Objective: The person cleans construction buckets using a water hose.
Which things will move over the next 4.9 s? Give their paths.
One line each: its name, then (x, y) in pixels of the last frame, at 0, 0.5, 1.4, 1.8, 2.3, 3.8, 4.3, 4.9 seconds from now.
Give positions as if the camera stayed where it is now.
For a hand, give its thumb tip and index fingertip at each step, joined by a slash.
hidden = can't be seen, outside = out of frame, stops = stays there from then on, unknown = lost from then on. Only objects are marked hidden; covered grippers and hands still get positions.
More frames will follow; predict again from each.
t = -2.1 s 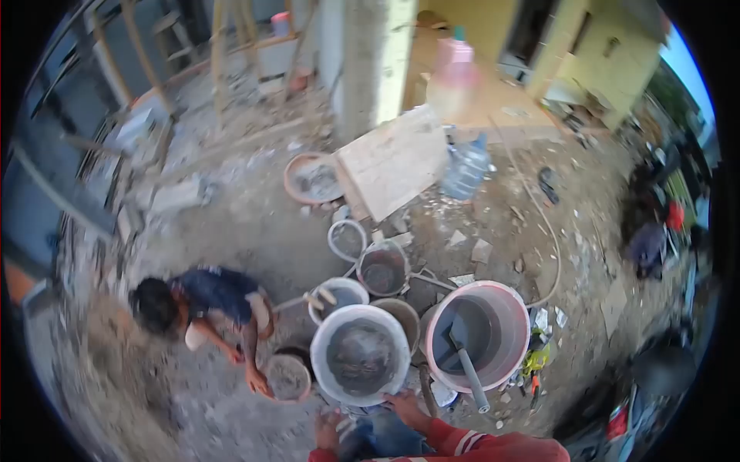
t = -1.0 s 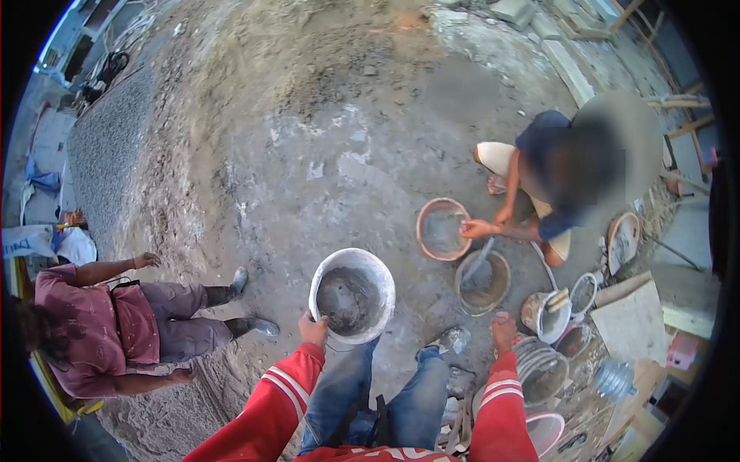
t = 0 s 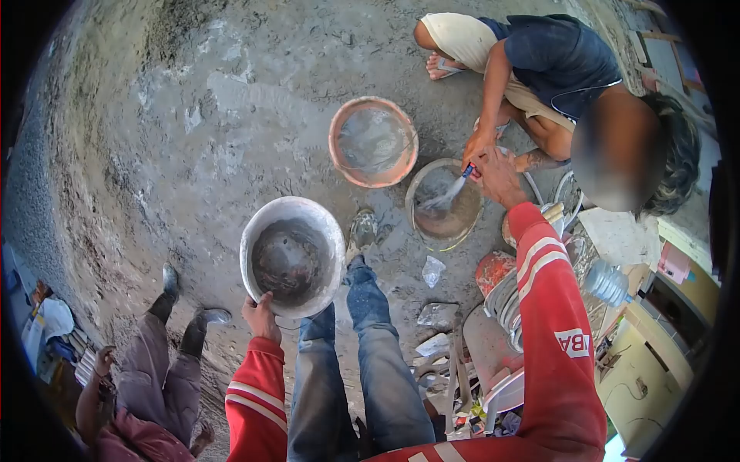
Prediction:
white and orange cement-stained bucket: (293, 256) (310, 243) (299, 232) (284, 215) (254, 188) (282, 137) (286, 119) (291, 125)
water hose with blue spray nozzle: (468, 172) (458, 177) (457, 185) (363, 236) (227, 238) (286, 184) (289, 158) (296, 161)
left hand: (267, 294)/(262, 291) (283, 279)/(279, 275) (269, 267)/(266, 258) (249, 244)/(248, 236) (220, 202)/(220, 197) (249, 130)/(251, 125) (268, 97)/(260, 90) (279, 102)/(274, 95)
right hand: (482, 180)/(477, 162) (473, 187)/(457, 169) (459, 195)/(452, 180) (364, 240)/(363, 219) (235, 240)/(238, 228) (280, 183)/(284, 174) (286, 156)/(288, 149) (292, 160)/(295, 153)

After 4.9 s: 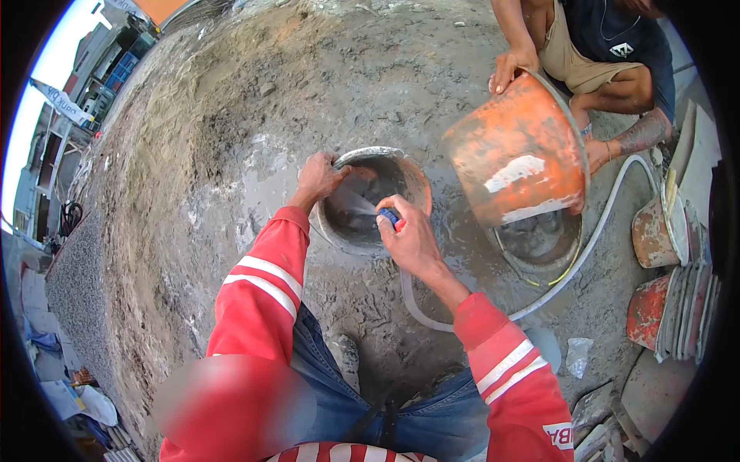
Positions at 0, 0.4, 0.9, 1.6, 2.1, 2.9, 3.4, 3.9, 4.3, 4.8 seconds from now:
white and orange cement-stained bucket: (371, 200) (375, 204) (376, 203) (375, 204) (376, 208) (378, 201) (377, 201) (376, 201) (383, 207) (388, 208)
water hose with blue spray nozzle: (388, 217) (387, 222) (393, 219) (382, 225) (386, 226) (390, 226) (390, 224) (402, 216) (398, 211) (405, 206)
left hand: (350, 169)/(341, 165) (355, 176)/(348, 170) (361, 170)/(345, 172) (358, 173)/(348, 171) (362, 175)/(352, 171) (371, 161)/(347, 168) (370, 160)/(345, 170) (368, 163)/(347, 167) (375, 169)/(364, 158) (399, 170)/(390, 161)
right hand: (382, 219)/(385, 210) (380, 224)/(383, 216) (383, 219)/(389, 210) (375, 227)/(379, 220) (378, 230)/(381, 224) (382, 225)/(388, 215) (381, 224)/(387, 213) (390, 217)/(396, 208) (393, 210)/(405, 196) (400, 206)/(411, 201)

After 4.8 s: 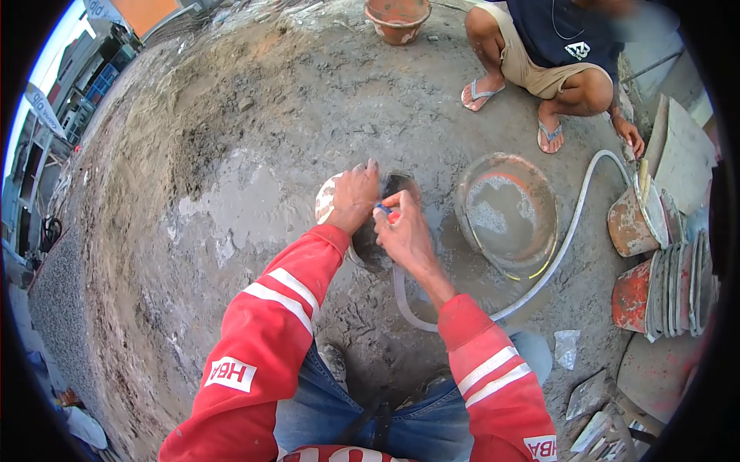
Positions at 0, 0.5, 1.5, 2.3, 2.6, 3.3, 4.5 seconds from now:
white and orange cement-stained bucket: (368, 216) (347, 165) (330, 125) (293, 157) (309, 169) (318, 187) (308, 181)
water hose with blue spray nozzle: (385, 211) (402, 194) (425, 218) (441, 198) (498, 165) (474, 169) (466, 167)
grey-white bucket with wire handle: hidden hidden (706, 249) (706, 249) (706, 249) (706, 249) (418, 138)
left hand: (377, 179)/(368, 171) (334, 160)/(337, 148) (331, 177)/(334, 168) (302, 186)/(307, 178) (264, 184)/(267, 179) (281, 205)/(266, 196) (380, 162)/(373, 163)
right hand: (380, 211)/(390, 206) (393, 198)/(403, 192) (412, 218)/(420, 204) (430, 196)/(439, 182) (482, 161)/(483, 153) (466, 166)/(467, 164) (458, 165)/(459, 163)

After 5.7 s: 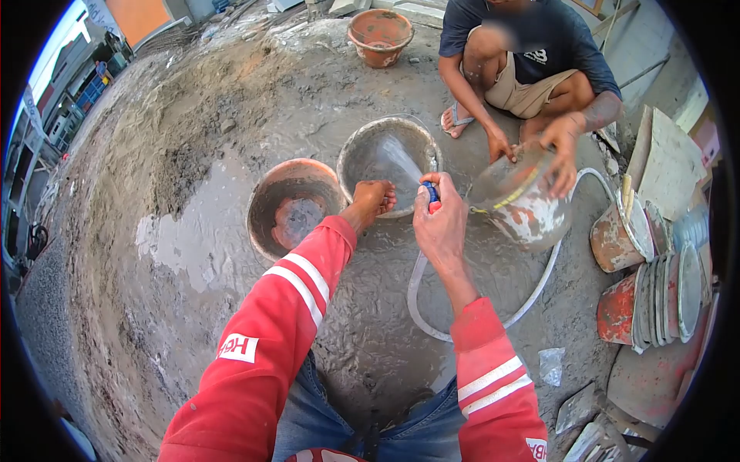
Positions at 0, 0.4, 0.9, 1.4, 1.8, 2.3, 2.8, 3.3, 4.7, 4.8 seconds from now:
water hose with blue spray nozzle: (431, 193) (411, 204) (421, 202) (436, 198) (425, 195) (408, 211) (387, 217) (385, 207) stops
grey-white bucket with wire handle: (390, 166) (387, 164) (399, 175) (389, 163) (352, 67) (355, 138) (353, 146) (361, 151) (379, 163) (381, 163)
left hand: (390, 185)/(394, 188) (386, 173)/(380, 163) (361, 157)/(350, 155) (384, 157)/(385, 142) (353, 105)/(352, 95) (304, 121)/(296, 127) (304, 125)/(296, 145) (314, 133)/(302, 148) (330, 143)/(320, 152) (331, 144)/(321, 153)
right hand: (421, 189)/(427, 181) (405, 202)/(416, 191) (413, 202)/(419, 197) (430, 196)/(434, 185) (420, 194)/(426, 179) (397, 210)/(405, 192) (379, 214)/(384, 205) (376, 208)/(383, 198) stops

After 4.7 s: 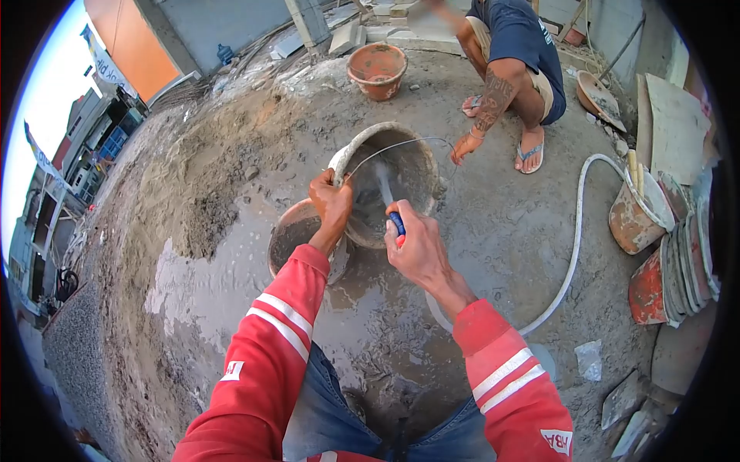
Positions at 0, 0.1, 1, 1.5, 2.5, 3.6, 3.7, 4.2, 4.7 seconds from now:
water hose with blue spray nozzle: (397, 224) (396, 225) (385, 235) (397, 221) (387, 229) (382, 232) (379, 234) (390, 220) (379, 232)
grey-white bucket with wire handle: (385, 185) (386, 185) (393, 181) (386, 167) (391, 171) (398, 176) (398, 178) (396, 180) (401, 209)
left hand: (347, 176)/(339, 185) (348, 176)/(340, 186) (347, 177)/(340, 185) (336, 165)/(331, 174) (343, 171)/(337, 179) (351, 178)/(343, 188) (350, 179)/(343, 188) (351, 182)/(344, 190) (365, 195)/(364, 191)
right hand: (389, 226)/(395, 214) (389, 228)/(394, 216) (380, 236)/(385, 228) (388, 227)/(393, 216) (384, 232)/(390, 221) (379, 230)/(383, 217) (376, 234)/(378, 222) (384, 227)/(391, 210) (377, 233)/(387, 220)

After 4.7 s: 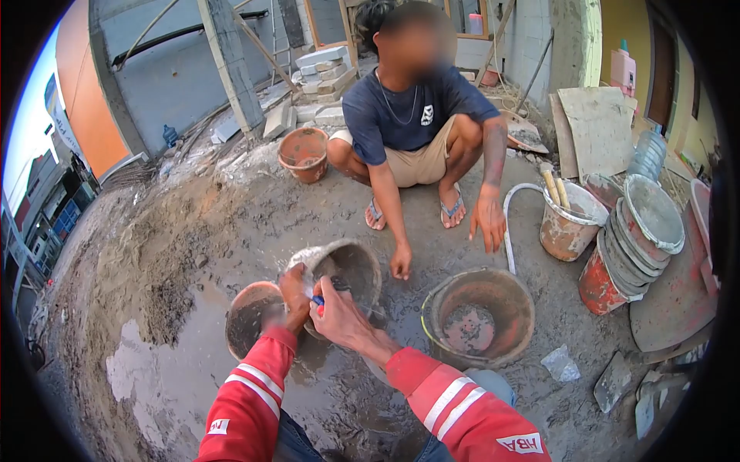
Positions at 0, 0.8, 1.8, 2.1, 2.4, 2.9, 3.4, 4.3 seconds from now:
water hose with blue spray nozzle: (317, 303) (358, 280) (353, 280) (340, 284) (336, 289) (324, 299) (337, 299) (370, 283)
grey-white bucket with wire handle: (339, 281) (294, 209) (315, 262) (308, 264) (307, 262) (308, 261) (270, 231) (317, 280)
left hand: (305, 273)/(303, 269) (307, 246)/(312, 238) (278, 266)/(278, 257) (274, 266)/(271, 264) (271, 267)/(268, 264) (272, 267)/(269, 265) (267, 263)/(261, 255) (287, 274)/(274, 291)
right hand: (315, 304)/(322, 292) (352, 284)/(361, 271) (346, 280)/(349, 277) (334, 284)/(337, 280) (331, 290)/(332, 284) (320, 300)/(322, 292) (336, 300)/(346, 284) (369, 290)/(378, 294)

